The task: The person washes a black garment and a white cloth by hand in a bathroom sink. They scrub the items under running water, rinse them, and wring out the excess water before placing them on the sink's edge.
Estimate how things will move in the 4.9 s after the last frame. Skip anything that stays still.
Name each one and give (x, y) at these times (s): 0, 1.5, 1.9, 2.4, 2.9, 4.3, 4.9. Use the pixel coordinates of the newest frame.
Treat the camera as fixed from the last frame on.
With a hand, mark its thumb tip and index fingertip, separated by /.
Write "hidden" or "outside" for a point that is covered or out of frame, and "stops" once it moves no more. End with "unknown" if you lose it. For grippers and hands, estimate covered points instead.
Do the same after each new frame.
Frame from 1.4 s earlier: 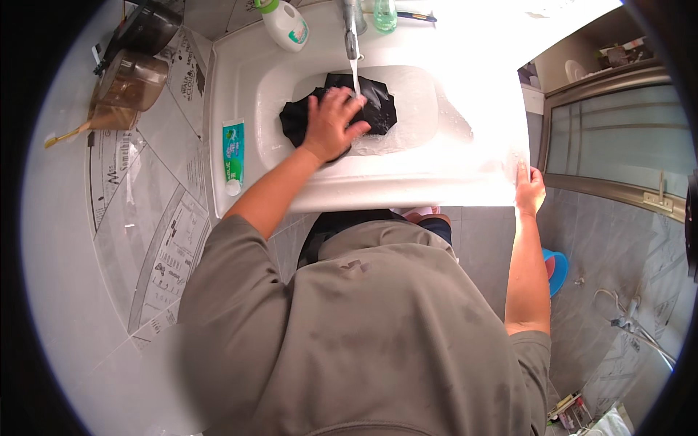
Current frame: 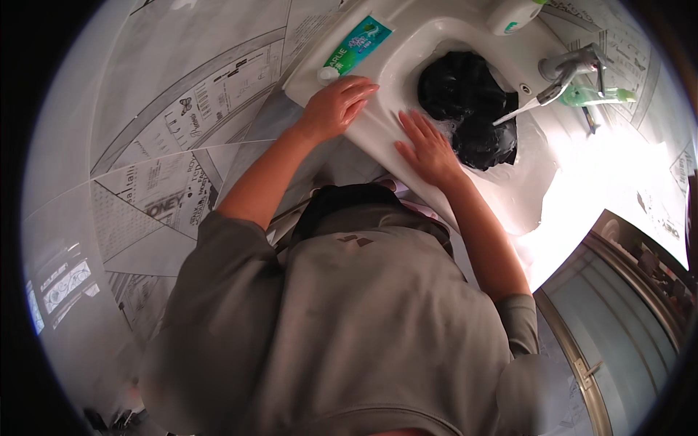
blue and yellow toothbrush: (589, 118) (589, 118) (589, 118) (589, 118) (589, 118) (459, 137) (417, 154)
left hand: (366, 104)/(381, 88) (365, 89)/(368, 80) (367, 87)/(368, 80) (371, 98)/(367, 84) (365, 96)/(366, 82) (363, 94)/(361, 88) (359, 87)/(361, 82)
right hand: (398, 148)/(403, 116) (432, 159)/(403, 145) (428, 152)/(397, 138) (444, 177)/(415, 157) (500, 153)/(499, 140) (457, 143)/(465, 139) (437, 173)/(423, 145)

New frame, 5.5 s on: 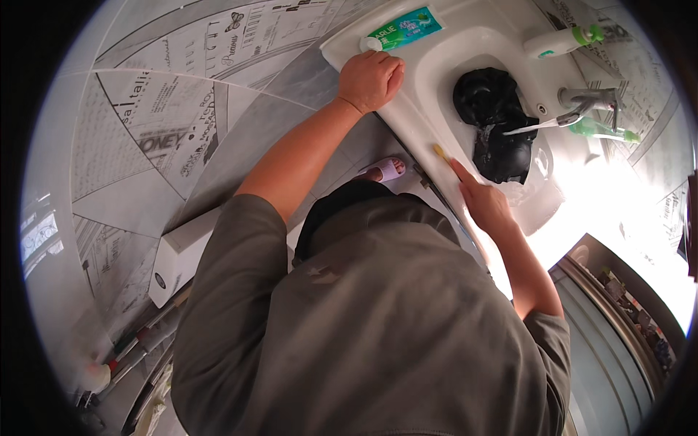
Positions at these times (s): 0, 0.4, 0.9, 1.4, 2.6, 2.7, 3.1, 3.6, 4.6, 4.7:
black garment with pale print: (504, 153) (504, 153) (504, 153) (504, 153) (504, 153) (504, 153) (504, 153) (504, 153) (511, 134) (513, 135)
blue and yellow toothbrush: (453, 166) (461, 172) (432, 133) (413, 116) (567, 222) (578, 213) (586, 179) (595, 174) stops
left hand: (399, 68)/(400, 67) (399, 68)/(398, 67) (400, 68)/(399, 68) (401, 68)/(399, 68) (426, 171)/(429, 154) (441, 170)/(450, 153) (433, 153)/(439, 130) (463, 190)/(467, 171) (494, 130)/(514, 104) (492, 129)/(511, 104)
right hand: (459, 184)/(452, 157) (468, 192)/(462, 165) (445, 153)/(438, 132) (427, 140)/(420, 117) (548, 225)/(557, 215) (561, 223)/(572, 210) (577, 193)/(583, 178) (553, 191)/(561, 181) (506, 144)/(522, 138) (513, 147)/(527, 142)

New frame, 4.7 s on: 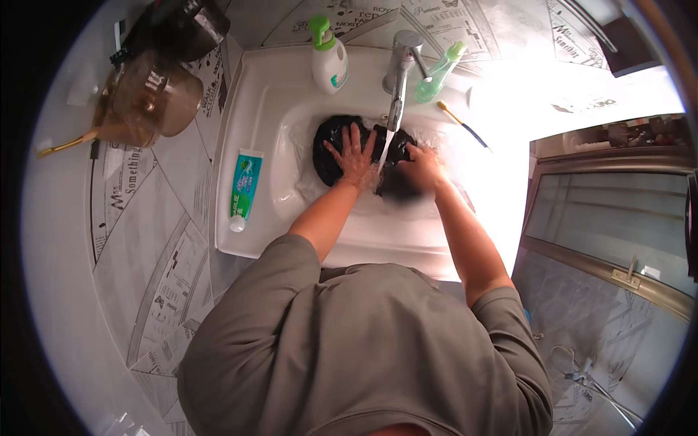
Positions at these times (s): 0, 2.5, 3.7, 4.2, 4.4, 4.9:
black garment with pale print: (395, 155) (398, 179) (395, 170) (401, 159) (403, 160) (368, 172)
left hand: (382, 162)/(374, 131) (380, 183)/(385, 158) (398, 176)/(401, 145) (397, 173)/(396, 141) (391, 173)/(389, 149) (365, 147)/(393, 152)
right hand: (406, 162)/(414, 143) (426, 205)/(447, 186) (408, 150)/(416, 138) (412, 151)/(433, 148) (407, 156)/(422, 166) (360, 191)/(376, 182)

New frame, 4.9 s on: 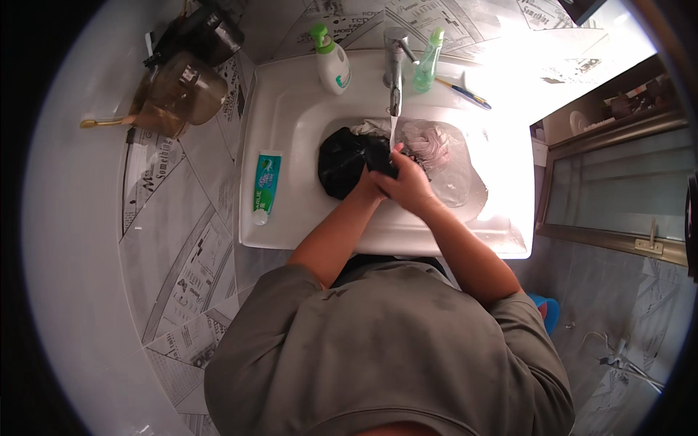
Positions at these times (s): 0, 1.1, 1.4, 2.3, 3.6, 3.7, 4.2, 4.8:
black garment with pale print: (381, 159) (405, 172) (406, 175) (398, 151) (417, 115) (425, 121) (419, 131) (444, 136)
left hand: (375, 139)/(403, 143) (394, 154)/(385, 159) (391, 151)/(392, 158) (407, 139)/(399, 136) (440, 74)/(423, 109) (457, 80)/(432, 111) (431, 98)/(421, 93) (484, 97)/(458, 121)
right hand: (374, 175)/(388, 168) (416, 162)/(427, 170) (420, 163)/(429, 172) (417, 184)/(443, 143) (386, 134)/(389, 110) (388, 129)/(389, 105) (397, 127)/(405, 112) (419, 122)/(418, 109)

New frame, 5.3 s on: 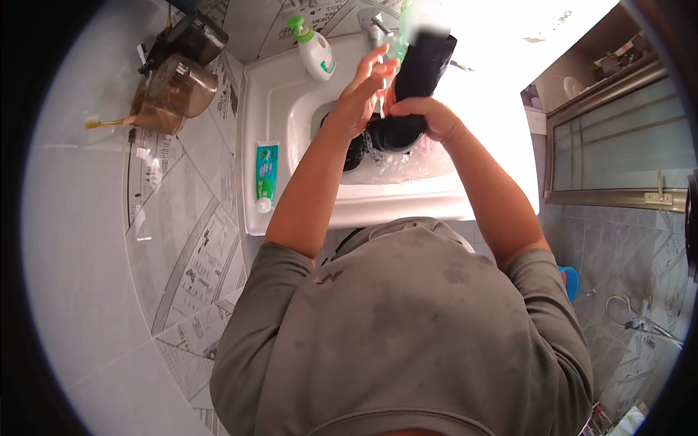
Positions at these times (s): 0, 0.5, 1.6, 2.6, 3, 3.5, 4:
black garment with pale print: (414, 89) (414, 89) (399, 104) (510, 148) (504, 157) stops
pale pinkish-white cloth: (412, 130) (412, 130) (412, 130) (412, 130) (412, 130) (383, 128) (374, 127)
left hand: (379, 74)/(396, 59) (410, 135)/(419, 133) (430, 137)/(422, 131) (435, 152)/(427, 146) (394, 140)/(395, 150) (390, 126)/(405, 134) (392, 125)/(402, 132)
right hand: (395, 108)/(393, 101) (395, 105)/(384, 104) (404, 111)/(413, 103) (491, 157)/(518, 134) (447, 146)/(457, 111) (405, 152)/(404, 129) (380, 150)/(390, 139)

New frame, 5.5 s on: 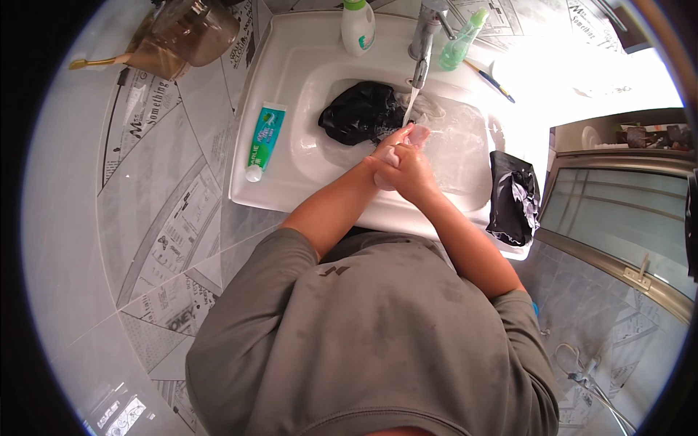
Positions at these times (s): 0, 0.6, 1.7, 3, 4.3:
pale pinkish-white cloth: (399, 155) (405, 156) (425, 136) (419, 147) (435, 134)
left hand: (408, 123)/(421, 134) (387, 126)/(392, 144) (410, 114)/(418, 126) (410, 129)/(417, 163) (443, 148)/(433, 144)
right hand: (375, 161)/(392, 164) (409, 162)/(416, 128) (429, 132)/(427, 122) (447, 81)/(389, 75) (441, 104)/(446, 106)

